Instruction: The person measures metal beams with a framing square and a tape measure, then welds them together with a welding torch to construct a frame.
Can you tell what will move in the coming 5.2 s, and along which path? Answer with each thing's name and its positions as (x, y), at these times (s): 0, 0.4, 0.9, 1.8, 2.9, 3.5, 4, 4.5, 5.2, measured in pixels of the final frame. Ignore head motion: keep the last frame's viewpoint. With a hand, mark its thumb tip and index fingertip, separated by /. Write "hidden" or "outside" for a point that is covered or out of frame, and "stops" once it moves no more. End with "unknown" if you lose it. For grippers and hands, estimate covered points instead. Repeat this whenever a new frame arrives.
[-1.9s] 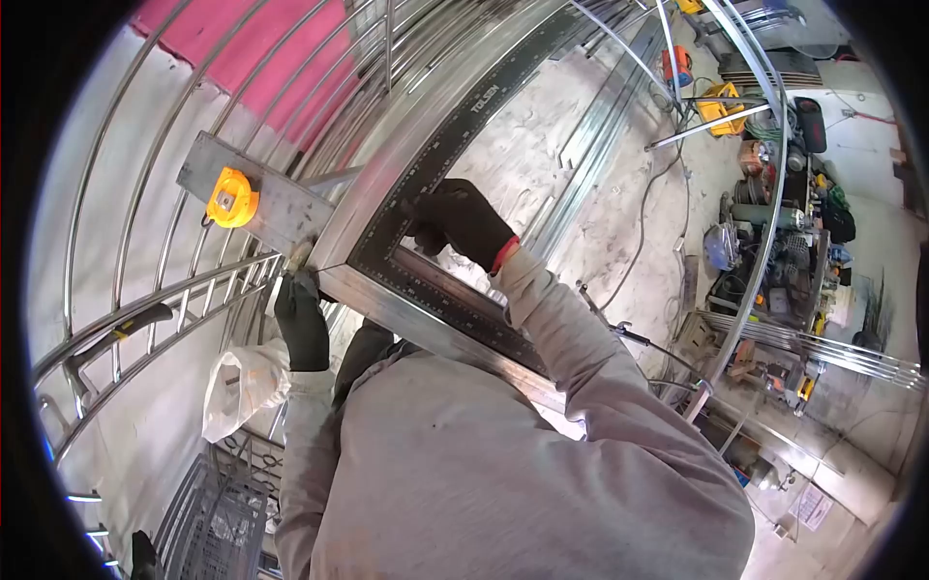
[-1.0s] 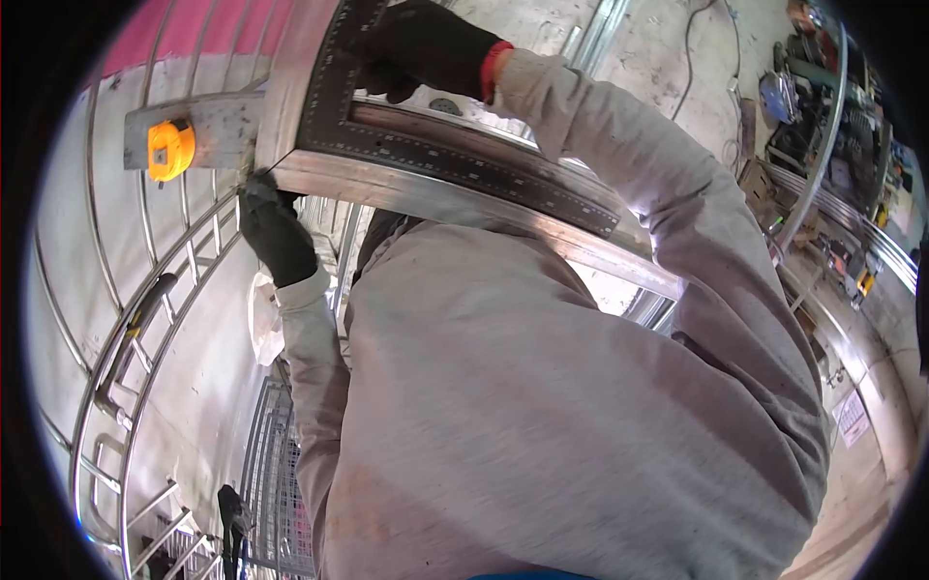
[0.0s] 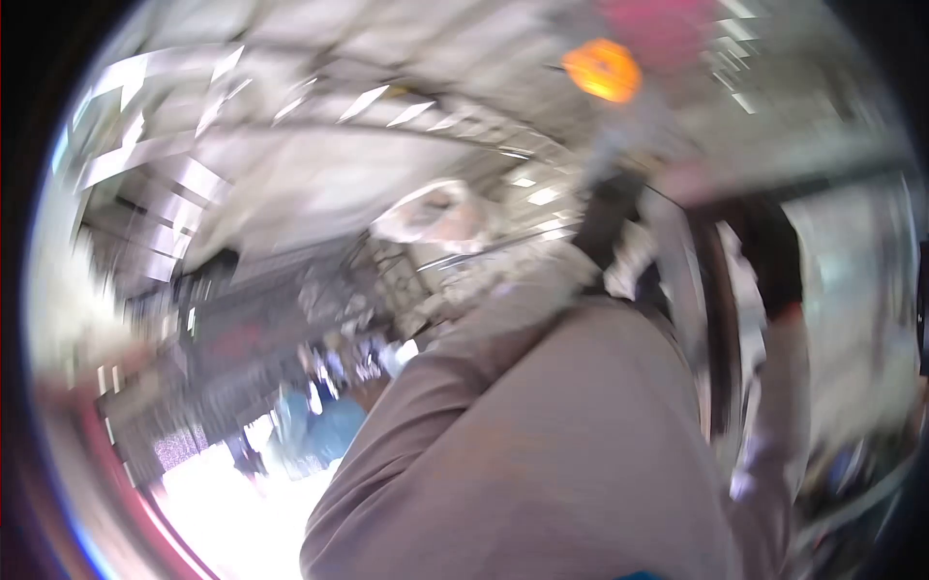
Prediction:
left hand: (641, 194)/(647, 195) (649, 180)/(650, 191) (642, 186)/(645, 198) (639, 185)/(648, 190) (625, 183)/(632, 195) (613, 183)/(625, 186) (632, 184)/(635, 197) (628, 184)/(632, 198) (616, 183)/(624, 183)
right hand: (748, 224)/(738, 209) (748, 240)/(746, 210) (741, 234)/(752, 207) (751, 217)/(745, 223) stops

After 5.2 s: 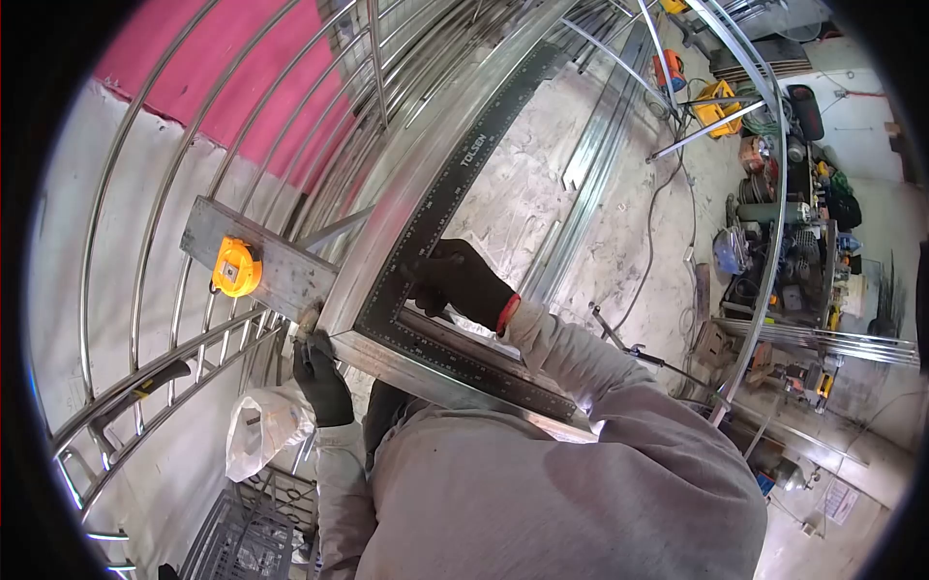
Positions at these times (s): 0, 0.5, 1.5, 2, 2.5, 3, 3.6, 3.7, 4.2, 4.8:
black L-shaped framing square: (404, 265) (402, 266) (392, 280) (387, 299) (398, 301) (394, 298) (394, 284) (451, 269) (512, 373) (399, 337)
right hand: (411, 264)/(415, 278) (413, 265)/(413, 280) (410, 270)/(414, 284) (414, 263)/(417, 284) (416, 263)/(422, 288) (411, 272)/(424, 292) (421, 262)/(425, 276) (475, 249)/(469, 263) (514, 395)/(505, 388) (415, 328)/(415, 335)

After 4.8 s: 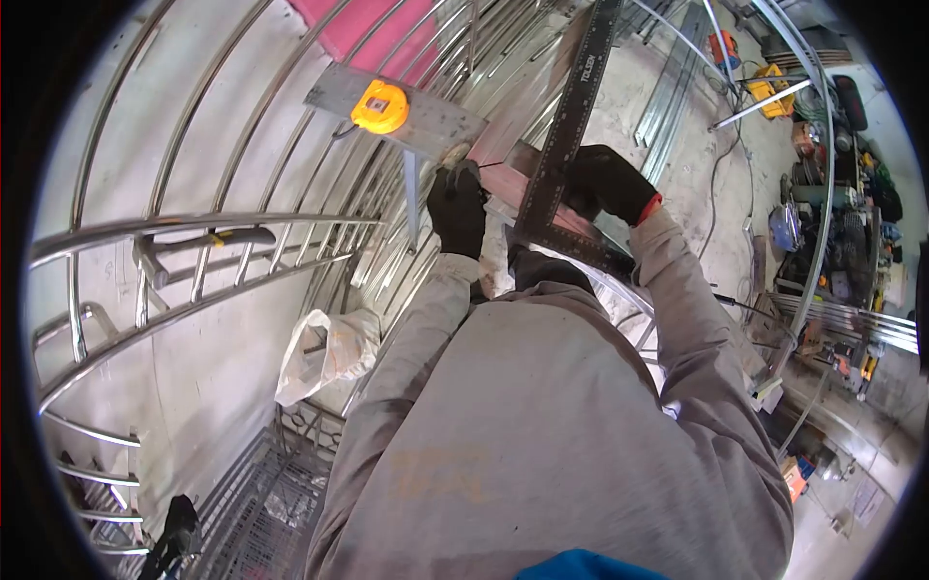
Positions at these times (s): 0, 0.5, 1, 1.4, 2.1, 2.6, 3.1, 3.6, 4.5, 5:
black L-shaped framing square: (553, 171) (539, 164) (530, 176) stops
left hand: (462, 169)/(467, 162) (465, 170)/(473, 168) (470, 167)/(471, 163) (480, 190)/(467, 181) (476, 181)/(465, 170) (474, 183)/(468, 187) (473, 180)/(465, 175) (482, 179)/(466, 163) (464, 164)/(462, 154) (462, 172)/(465, 182)
right hand: (568, 165)/(563, 176) (551, 174)/(567, 187) (503, 153)/(486, 112) (503, 155)/(485, 114) (502, 149)/(488, 112) (494, 150)/(477, 112) (503, 151)/(488, 114) (500, 153)/(486, 114) (503, 152)/(488, 114) (597, 92)/(597, 77)

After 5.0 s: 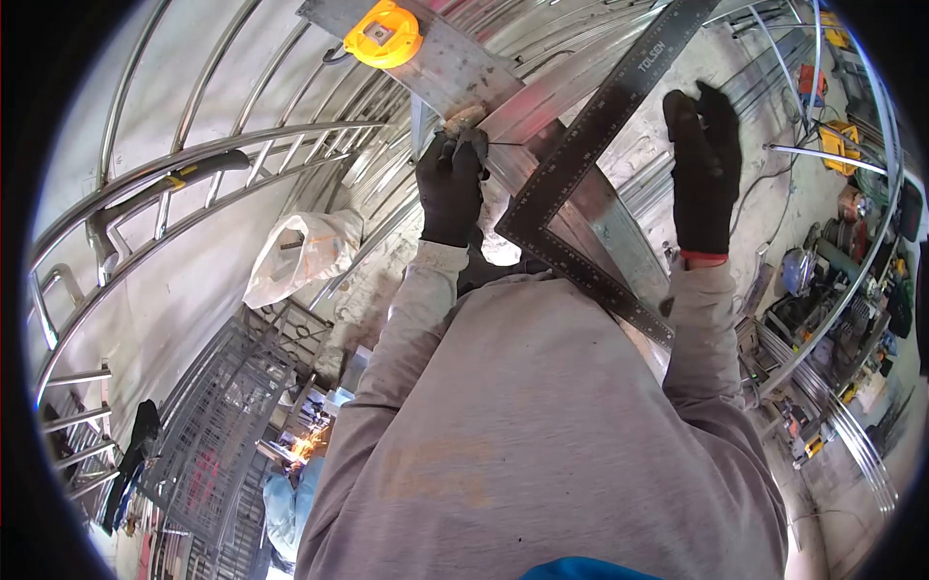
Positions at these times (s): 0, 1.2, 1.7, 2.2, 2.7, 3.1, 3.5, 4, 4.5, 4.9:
black L-shaped framing square: (569, 162) (626, 125) (599, 119) (612, 110) (625, 108) (601, 112) (594, 130) (600, 132) (597, 131) (592, 128)
left hand: (470, 138)/(471, 150) (447, 146)/(456, 144) (445, 144)/(453, 156) (440, 145)/(453, 155) (428, 152)/(426, 139) (426, 145)/(434, 134) (431, 137)/(446, 127) (437, 141)/(432, 118) (437, 139)/(435, 120) (447, 142)/(447, 150)
right hand: (679, 110)/(686, 85) (673, 90)/(659, 102) (656, 80)/(647, 99) (659, 84)/(641, 90) (664, 79)/(646, 88) (649, 86)/(634, 92) (659, 75)/(636, 90) (663, 72)/(637, 92) (659, 73)/(634, 92) (655, 75)/(636, 92)

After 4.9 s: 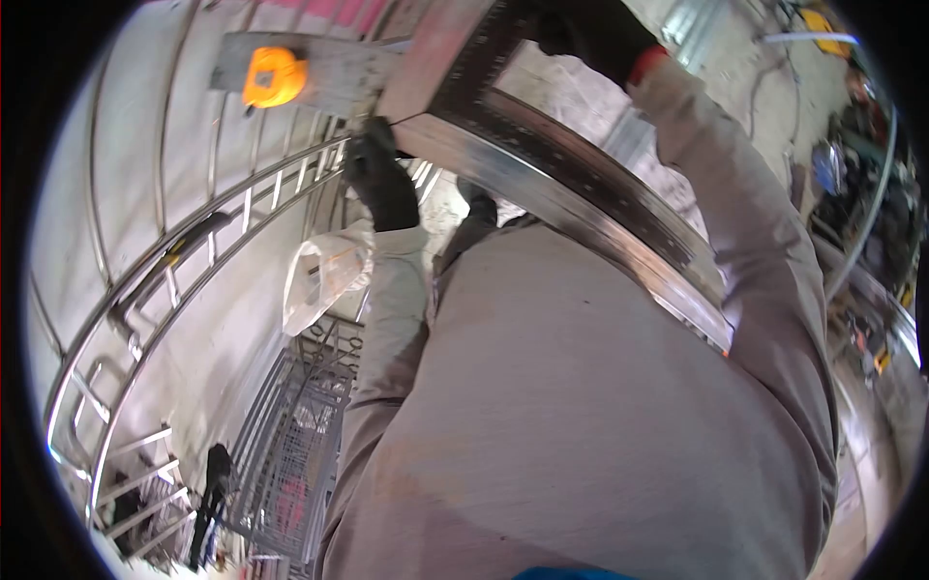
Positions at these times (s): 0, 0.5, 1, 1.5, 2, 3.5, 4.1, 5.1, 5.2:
black L-shaped framing square: (479, 65) (492, 57) (498, 40) (488, 53) (470, 56) (476, 63) (480, 67) (493, 54) (496, 52)
left hand: (376, 137)/(382, 143) (370, 138)/(381, 129) (366, 141)/(381, 132) (359, 144)/(365, 130) (381, 139)/(359, 118) (353, 135)/(374, 129) (379, 144)/(368, 128) (385, 156)/(369, 125) (385, 155)/(367, 127)
right hand: outside/(527, 9) outside/(529, 6) outside/(531, 3) outside/(533, 24) (518, 21)/(525, 20) outside (528, 6)/(508, 5) (545, 14)/(526, 2) (540, 22)/(530, 7)

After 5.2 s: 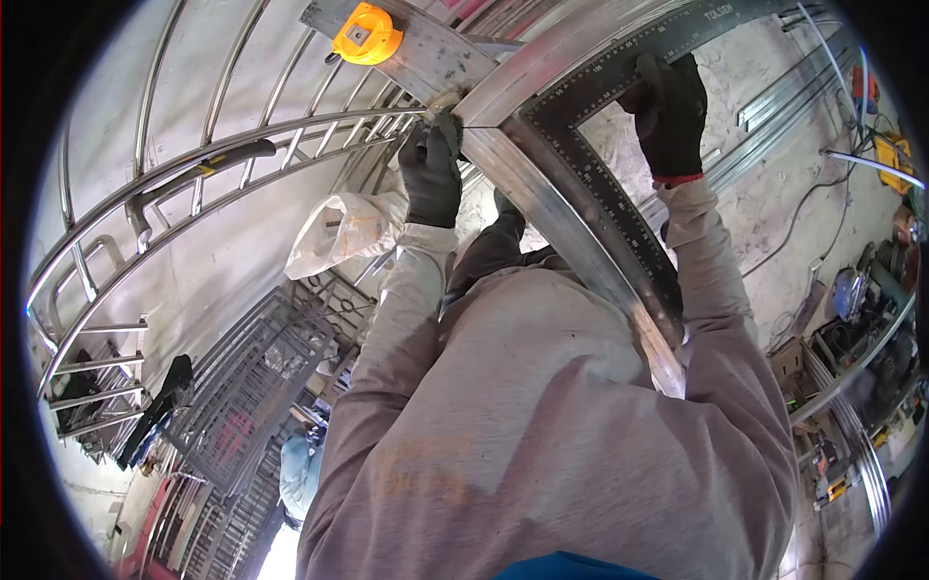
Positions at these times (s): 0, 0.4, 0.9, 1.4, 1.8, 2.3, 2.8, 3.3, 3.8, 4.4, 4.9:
black L-shaped framing square: (584, 94) (570, 102) (569, 100) (568, 99) (571, 96) (570, 98) (596, 79) (700, 153) outside (590, 561) (604, 454)
left hand: (446, 148)/(438, 116) (447, 148)/(439, 118) (443, 152)/(439, 123) (444, 145)/(443, 125) (428, 132)/(442, 116) (458, 139)/(454, 121) (451, 123)/(465, 125) (449, 117)/(460, 120) (439, 109)/(450, 92) (531, 104)/(527, 25) (645, 491)/(650, 490)
right hand: (634, 81)/(632, 64) (627, 76)/(631, 71) (628, 68)/(625, 68) (630, 68)/(626, 66) (622, 72)/(624, 65) (613, 96)/(603, 68) (616, 96)/(608, 68) (750, 166)/(747, 134) outside (610, 574)/(625, 563) (596, 458)/(592, 455)

